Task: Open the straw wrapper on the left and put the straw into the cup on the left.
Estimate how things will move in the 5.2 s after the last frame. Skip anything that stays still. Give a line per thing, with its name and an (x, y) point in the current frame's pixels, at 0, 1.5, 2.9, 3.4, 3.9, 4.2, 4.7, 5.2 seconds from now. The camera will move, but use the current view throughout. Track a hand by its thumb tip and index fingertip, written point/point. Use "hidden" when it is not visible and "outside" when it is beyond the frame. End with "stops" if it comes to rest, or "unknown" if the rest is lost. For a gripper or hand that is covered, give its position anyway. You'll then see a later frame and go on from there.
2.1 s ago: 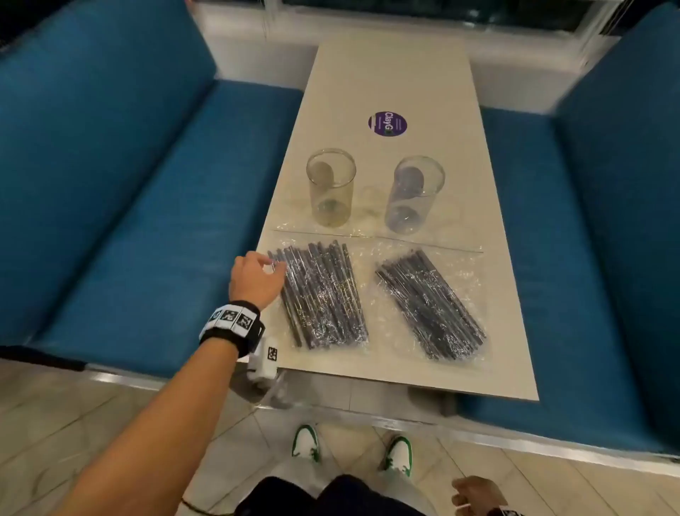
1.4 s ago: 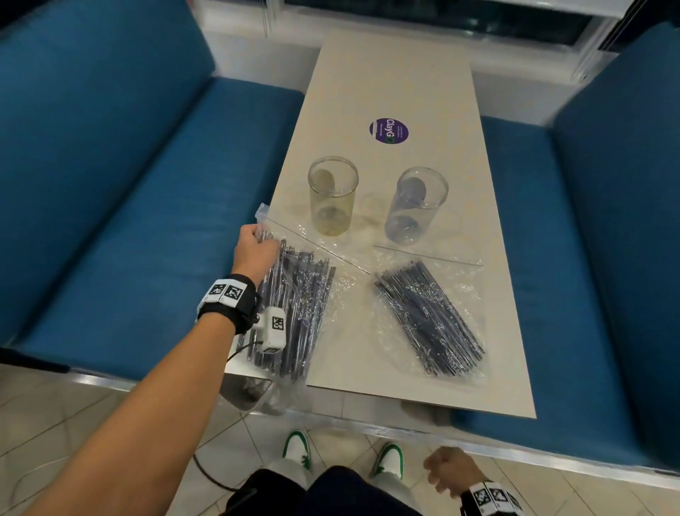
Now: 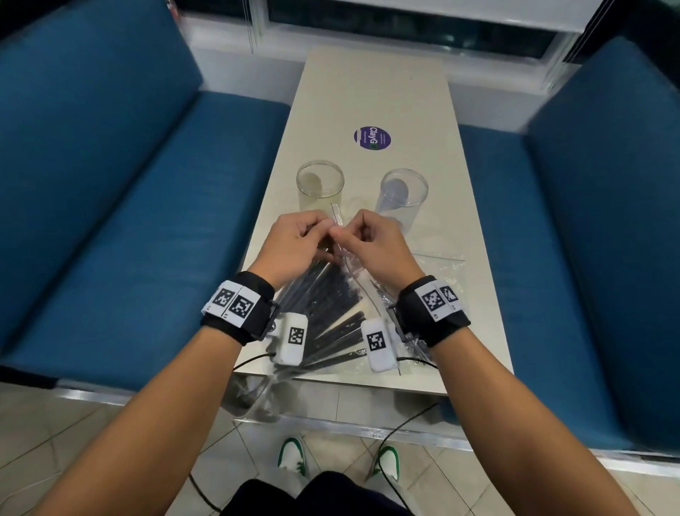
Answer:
clear plastic zip bag: (324, 298) (329, 274) (337, 241) (324, 256) (326, 278) (327, 285) (336, 274) (338, 243)
bundle of wrapped black straws: (319, 309) (317, 269) (327, 231) (323, 267) (329, 285) (332, 289) (337, 264) (310, 231)
left hand: (328, 224)/(336, 238) (292, 233)/(302, 226) (347, 291)/(330, 265) (339, 275)/(324, 236) (275, 200)/(309, 220) (269, 210)/(299, 223) (292, 217)/(333, 226) (329, 198)/(326, 201)
right hand: (330, 230)/(346, 242) (366, 243)/(361, 247) (376, 238)/(365, 235) (357, 240)/(334, 245) (324, 300)/(333, 252) (325, 304)/(334, 251) (334, 241)/(351, 229) (351, 289)/(367, 216)

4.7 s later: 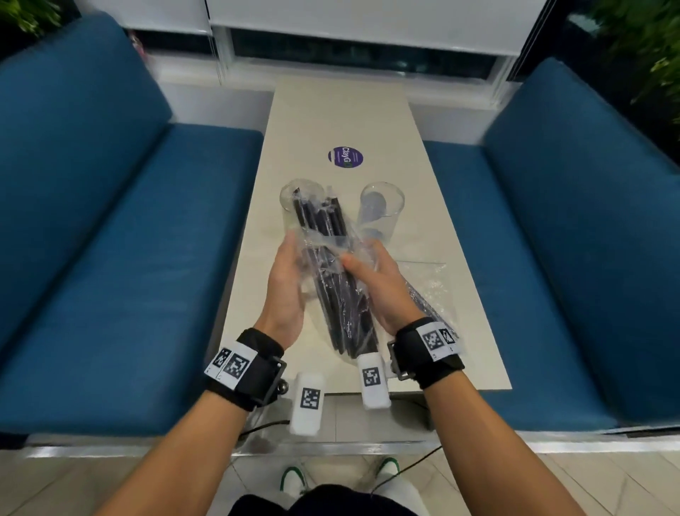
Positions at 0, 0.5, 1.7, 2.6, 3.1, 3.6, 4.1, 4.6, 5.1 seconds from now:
clear plastic zip bag: (338, 282) (339, 251) (319, 132) (304, 154) (306, 148) (337, 77) (346, 255) (326, 295) (310, 297)
bundle of wrapped black straws: (335, 275) (305, 244) (329, 139) (313, 170) (314, 193) stops
clear plastic zip bag: (430, 298) (430, 298) (430, 298) (430, 298) (430, 298) (430, 298) (430, 298) (430, 298) (410, 296)
bundle of thin wrapped black straws: (427, 309) (427, 309) (427, 309) (427, 309) (427, 309) (427, 309) (427, 309) (427, 309) (394, 307)
left hand: (293, 230)/(331, 237) (326, 210)/(322, 214) (334, 213)/(282, 181) (334, 203)/(304, 188) (336, 205)/(308, 189) (334, 210)/(274, 177) (310, 226)/(310, 219) (319, 284)/(324, 270) (300, 301)/(311, 277)
right hand: (334, 250)/(347, 238) (355, 294)/(364, 225) (331, 88)/(337, 78) (313, 134)/(305, 105) (308, 114)/(312, 89) (379, 19)/(380, 3) (374, 209)/(381, 205) (322, 301)/(322, 274) (380, 277)/(373, 267)

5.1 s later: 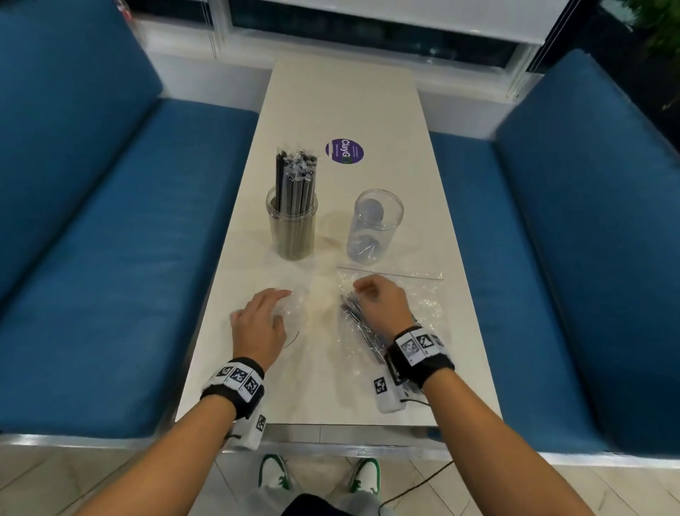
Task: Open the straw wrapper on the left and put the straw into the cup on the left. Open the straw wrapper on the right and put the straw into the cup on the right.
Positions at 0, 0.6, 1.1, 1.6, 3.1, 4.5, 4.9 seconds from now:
clear plastic zip bag: (285, 317) (311, 298) (296, 306) (280, 288) stops
clear plastic zip bag: (393, 325) (391, 352) (393, 360) (409, 281) (381, 296) (414, 318) (417, 299)
bundle of thin wrapped black straws: (374, 338) (388, 357) (392, 371) (420, 297) (376, 307) (421, 333) (426, 314)
left hand: (273, 321)/(286, 295) (294, 299)/(275, 261) (327, 313)/(326, 298) (376, 252)/(365, 274) (372, 244)/(383, 255) (387, 246)/(386, 260) (395, 255)/(395, 276)
right hand: (362, 298)/(355, 286) (393, 299)/(395, 290) (403, 303)/(408, 307) (426, 284)/(418, 274) (419, 252)/(414, 271) (481, 286)/(479, 263) (444, 263)/(446, 248)

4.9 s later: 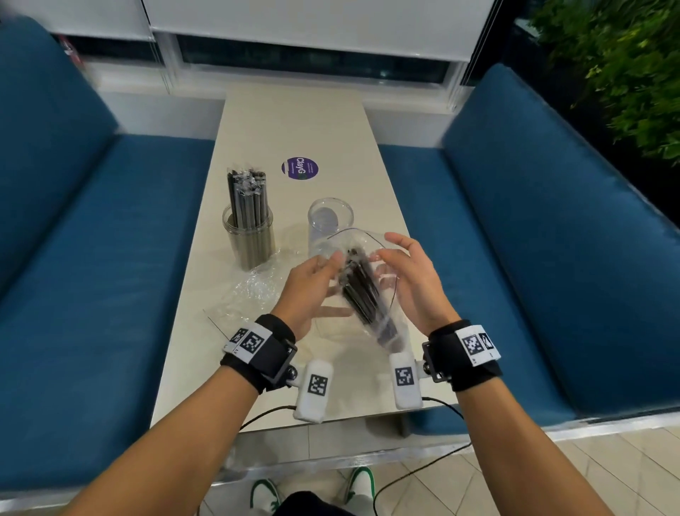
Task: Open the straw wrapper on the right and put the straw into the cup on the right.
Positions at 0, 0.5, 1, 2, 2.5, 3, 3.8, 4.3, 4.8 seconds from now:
clear plastic zip bag: (367, 289) (361, 296) (368, 295) (343, 271) (345, 263) (347, 229) (344, 175) (333, 184) (331, 190)
bundle of thin wrapped black straws: (367, 296) (364, 307) (366, 294) (334, 265) (337, 266) (352, 238) (351, 186) (338, 190) (335, 200)
left hand: (340, 250)/(344, 270) (339, 239)/(335, 253) (332, 244)/(340, 232) (341, 222)/(338, 226) (325, 225)/(358, 241) (345, 221)/(358, 226) (356, 234)/(313, 209) (353, 230)/(318, 210) (352, 231)/(320, 214)
right hand: (381, 251)/(385, 240) (347, 324)/(364, 270) (366, 296)/(385, 261) (349, 302)/(354, 251) (347, 284)/(365, 243) (364, 207)/(367, 198) (358, 141)/(362, 135) (337, 143)/(336, 138) (323, 168)/(329, 147)

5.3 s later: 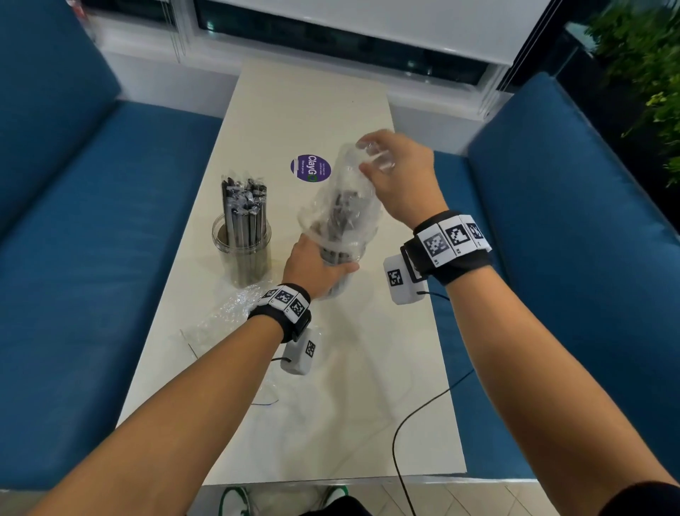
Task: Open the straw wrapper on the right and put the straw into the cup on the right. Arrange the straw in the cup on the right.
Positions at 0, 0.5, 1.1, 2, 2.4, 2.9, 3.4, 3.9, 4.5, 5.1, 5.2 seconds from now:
clear plastic zip bag: (345, 202) (386, 150) (392, 317) (349, 391) (345, 401) (338, 387) stops
left hand: (360, 263)/(326, 232) (357, 265)/(316, 220) (336, 300)/(333, 292) (337, 371)/(346, 356) (328, 363)/(337, 352) (349, 271)/(297, 225) (358, 261)/(331, 229) (359, 264)/(329, 230) (358, 264)/(325, 231) stops
right hand: (364, 165)/(360, 148) (448, 103)/(441, 82) (450, 270)/(451, 261) (349, 388)/(355, 367) (368, 366)/(360, 362) (366, 234)/(359, 192) (348, 243)/(343, 215) (349, 217)/(354, 209) (320, 222)/(325, 201) (320, 217)/(332, 179) (319, 219)/(320, 195)

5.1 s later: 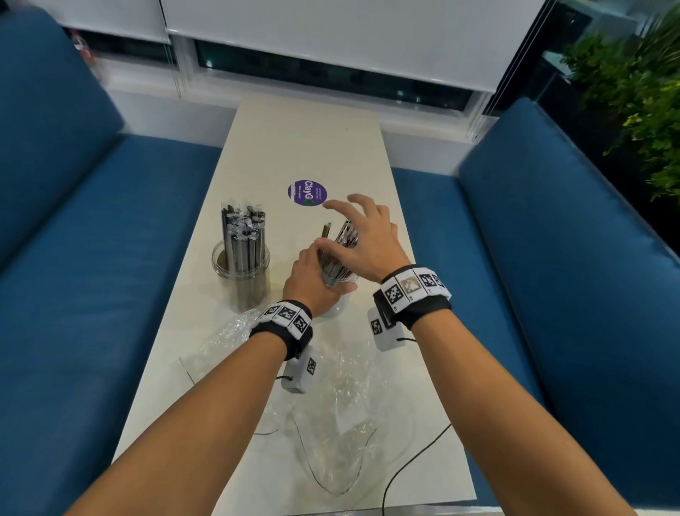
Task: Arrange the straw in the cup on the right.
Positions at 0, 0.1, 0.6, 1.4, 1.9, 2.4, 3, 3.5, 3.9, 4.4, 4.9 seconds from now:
right hand: (317, 240)/(328, 204) (317, 243)/(317, 219) (335, 209)/(335, 222) (352, 203)/(350, 222) (336, 251)/(343, 238) (331, 217)/(328, 195) (370, 211)/(347, 208) (349, 257)/(342, 244) (347, 250)/(342, 219) (341, 246)/(336, 240) (327, 237)/(328, 214)

